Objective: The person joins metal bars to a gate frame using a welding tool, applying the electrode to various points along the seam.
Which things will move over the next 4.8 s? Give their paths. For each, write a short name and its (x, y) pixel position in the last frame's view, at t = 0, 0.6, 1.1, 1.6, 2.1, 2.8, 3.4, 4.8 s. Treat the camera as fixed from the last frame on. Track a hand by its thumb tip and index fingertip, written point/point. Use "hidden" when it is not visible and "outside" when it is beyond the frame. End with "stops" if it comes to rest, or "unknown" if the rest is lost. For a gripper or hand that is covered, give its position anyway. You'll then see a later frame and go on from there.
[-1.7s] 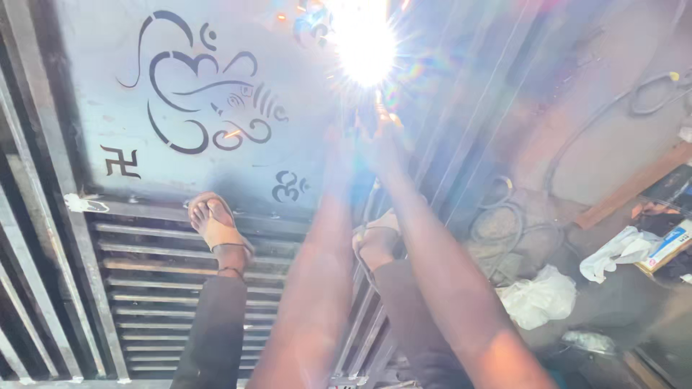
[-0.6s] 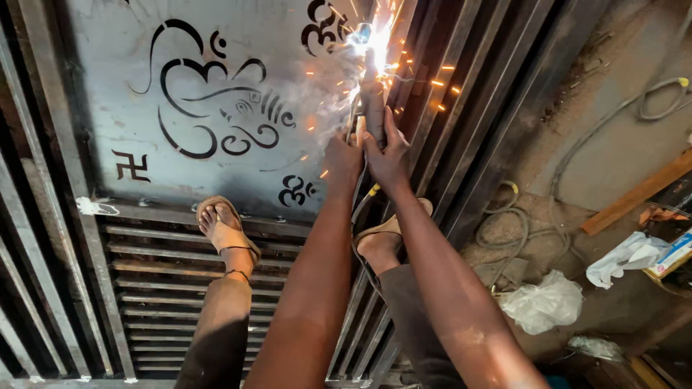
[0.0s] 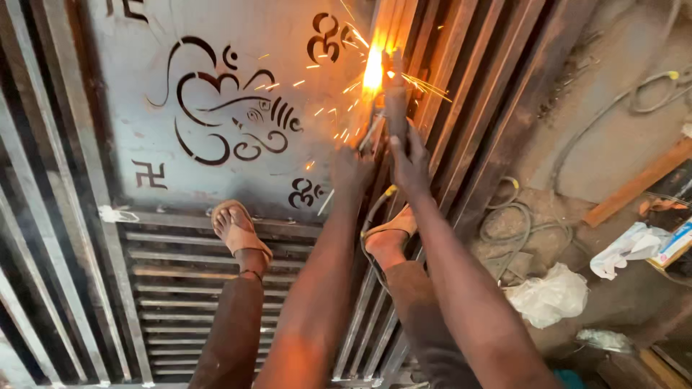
welding electrode holder: (396, 99) (444, 150) (428, 168) (384, 183) (414, 198) (362, 210) (383, 250) (351, 100)
thin welding rod: hidden (313, 231) (216, 268) (245, 261) (273, 251) (239, 247) (327, 226) outside
thin welding rod: (357, 155) (309, 233) (203, 269) (208, 274) (231, 263) (204, 252) (273, 237) (347, 186)
left hand: (372, 143)/(364, 145) (342, 215)/(339, 198) (263, 236)/(253, 230) (266, 240)/(256, 237) (296, 230)/(291, 230) (270, 228)/(262, 225) (342, 227)/(339, 224) (350, 160)/(347, 141)
right hand: (394, 138)/(404, 119) (410, 166)/(418, 170) (409, 185)/(417, 193) (367, 189)/(365, 195) (395, 220)/(398, 218) (354, 222)/(348, 224) (375, 291)/(369, 268) (348, 129)/(370, 101)

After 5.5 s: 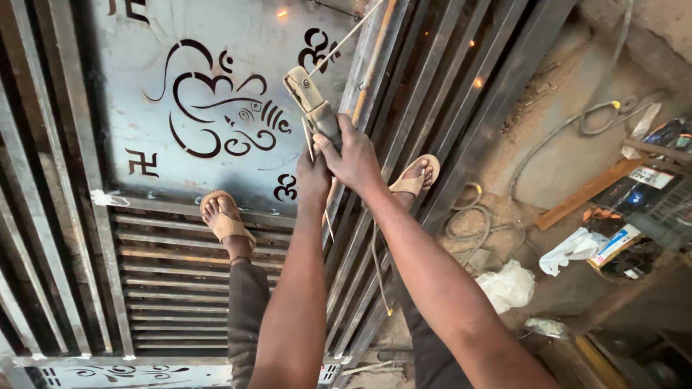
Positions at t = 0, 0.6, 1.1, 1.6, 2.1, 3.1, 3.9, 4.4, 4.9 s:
welding electrode holder: (319, 113) (361, 105) (314, 127) (345, 99) (324, 121) (397, 112) (313, 122) (296, 112) (297, 107)
thin welding rod: (346, 38) (337, 57) (330, 71) (358, 33) (331, 56) (388, 32) (333, 60) (326, 55) (321, 56)
thin welding rod: (318, 178) (325, 165) (341, 184) (319, 156) (337, 187) (355, 173) (331, 185) (314, 183) (317, 184)
left hand: (321, 147)/(322, 136) (335, 150)/(330, 127) (335, 153)/(342, 145) (328, 139)/(322, 132) (334, 154)/(341, 150) (366, 156)/(362, 145) (331, 155)/(334, 148) (312, 146)/(321, 143) (313, 147)/(315, 141)
right hand: (318, 138)/(335, 123) (352, 126)/(354, 118) (322, 156)/(335, 141) (340, 131)/(342, 109) (327, 148)/(339, 117) (395, 140)/(394, 123) (320, 155)/(333, 118) (305, 151)/(321, 113) (303, 144)/(318, 107)

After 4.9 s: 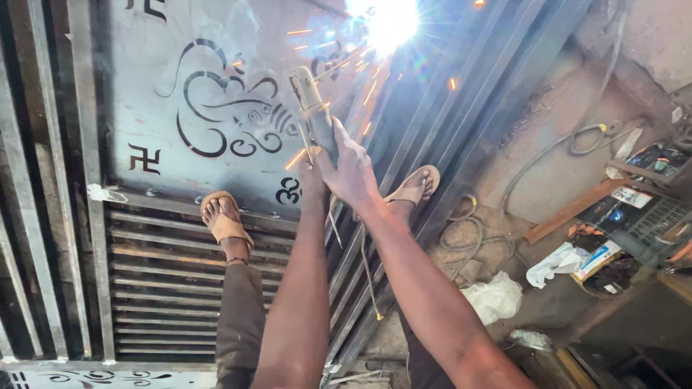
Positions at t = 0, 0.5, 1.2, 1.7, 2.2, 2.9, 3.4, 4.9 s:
welding electrode holder: (315, 111) (315, 112) (313, 112) (311, 108) (308, 102) (313, 104) (315, 98) (445, 138)
thin welding rod: (342, 64) (343, 64) (341, 65) (339, 66) (341, 64) (344, 60) (348, 56) (439, 76)
thin welding rod: (321, 188) (321, 188) (322, 190) (318, 188) (315, 184) (314, 185) (309, 181) (425, 165)
left hand: (320, 151)/(321, 146) (321, 153)/(324, 149) (320, 150)/(328, 152) (318, 147)/(326, 146) (318, 146)/(325, 142) (315, 147)/(322, 154) (316, 144)/(321, 141) (456, 154)/(437, 148)
right hand: (319, 148)/(335, 113) (318, 150)/(335, 114) (316, 150)/(329, 116) (314, 147)/(332, 113) (311, 145)/(328, 108) (314, 143)/(332, 109) (316, 141)/(330, 106) (435, 153)/(420, 156)

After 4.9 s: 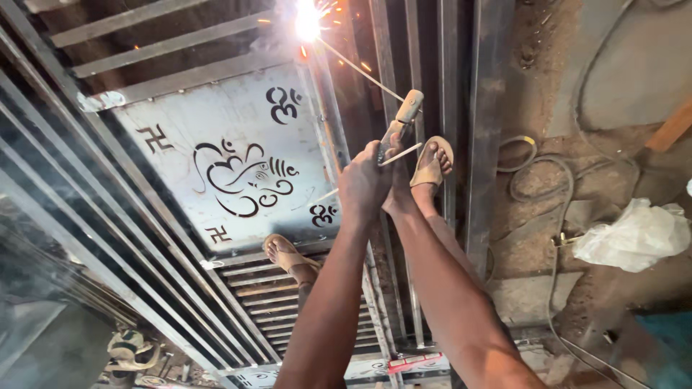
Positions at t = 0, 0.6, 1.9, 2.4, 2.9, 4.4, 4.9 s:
welding electrode holder: (401, 122) (404, 118) (401, 115) (402, 114) (402, 113) (366, 101) (236, 118)
thin welding rod: (360, 70) (366, 75) (369, 73) (368, 72) (366, 73) hidden (233, 14)
left hand: (391, 150)/(378, 149) (400, 146)/(387, 154) (395, 145)/(383, 152) (396, 143)/(383, 154) (394, 145)/(384, 150) (351, 160)/(340, 153) (278, 158)/(290, 148)
right hand: (399, 141)/(383, 153) (425, 139)/(410, 145) (403, 133)/(392, 143) (399, 131)/(390, 143) (399, 134)/(390, 137) (358, 141)/(370, 116) (267, 154)/(271, 107)

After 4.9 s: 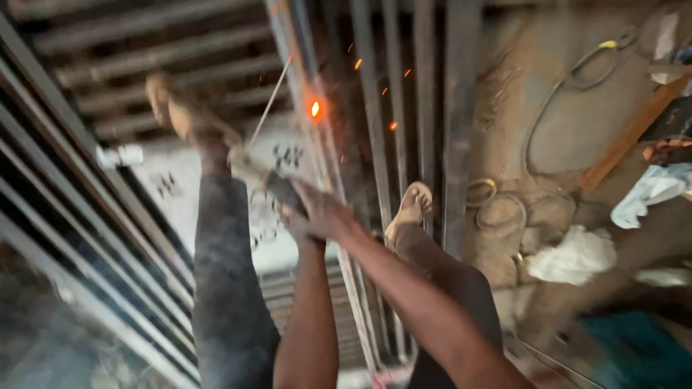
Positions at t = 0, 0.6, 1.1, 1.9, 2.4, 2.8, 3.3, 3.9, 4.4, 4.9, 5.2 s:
welding electrode holder: (265, 179) (258, 121) (233, 132) (235, 129) (234, 130) (235, 129) (236, 130) (236, 130) (235, 128) (243, 130) (243, 128)
thin welding rod: (270, 102) (283, 65) (247, 79) (250, 80) (247, 83) (247, 83) (248, 85) (248, 85) (246, 83) (257, 85) (258, 84)
thin welding rod: hidden (283, 176) (277, 191) (276, 182) (275, 182) (278, 179) (275, 178) (284, 181) (283, 179) (280, 179) (278, 179)
left hand: (287, 202)/(296, 192) (284, 171)/(305, 173) (278, 176)/(299, 177) (276, 169)/(297, 170) (277, 168)/(298, 169) (286, 171)/(298, 172) (291, 172)/(295, 169) (301, 175)/(305, 169) (298, 171)/(307, 169) (284, 170)/(303, 167) (280, 172)/(299, 168)
right hand: (288, 209)/(293, 171) (252, 158)/(273, 130) (240, 166)/(254, 135) (237, 160)/(259, 132) (235, 161)/(254, 137) (238, 161)/(254, 136) (240, 160)/(260, 133) (239, 166)/(258, 133) (239, 160)/(254, 131) (245, 161)/(266, 134) (246, 160)/(264, 134)

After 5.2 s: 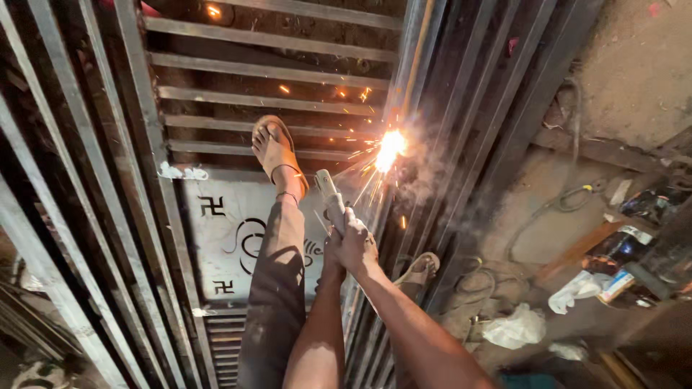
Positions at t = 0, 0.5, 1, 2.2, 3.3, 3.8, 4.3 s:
welding electrode holder: (332, 199) (417, 209) (420, 207) (428, 209) (437, 210) (419, 202) (419, 203)
thin welding rod: (356, 165) (416, 158) (418, 171) (433, 174) (439, 185) hidden hidden
thin welding rod: (328, 232) (382, 253) (398, 244) (404, 237) stops
left hand: (333, 228)/(347, 226) (402, 240)/(393, 232) (416, 237)/(404, 233) (425, 232)/(408, 229) (428, 230)/(412, 226) stops
right hand: (332, 230)/(348, 207) (406, 236)/(410, 221) (404, 219)/(401, 223) (415, 217)/(417, 215) (428, 220)/(427, 215) (413, 211)/(409, 212) (415, 209)/(413, 208)

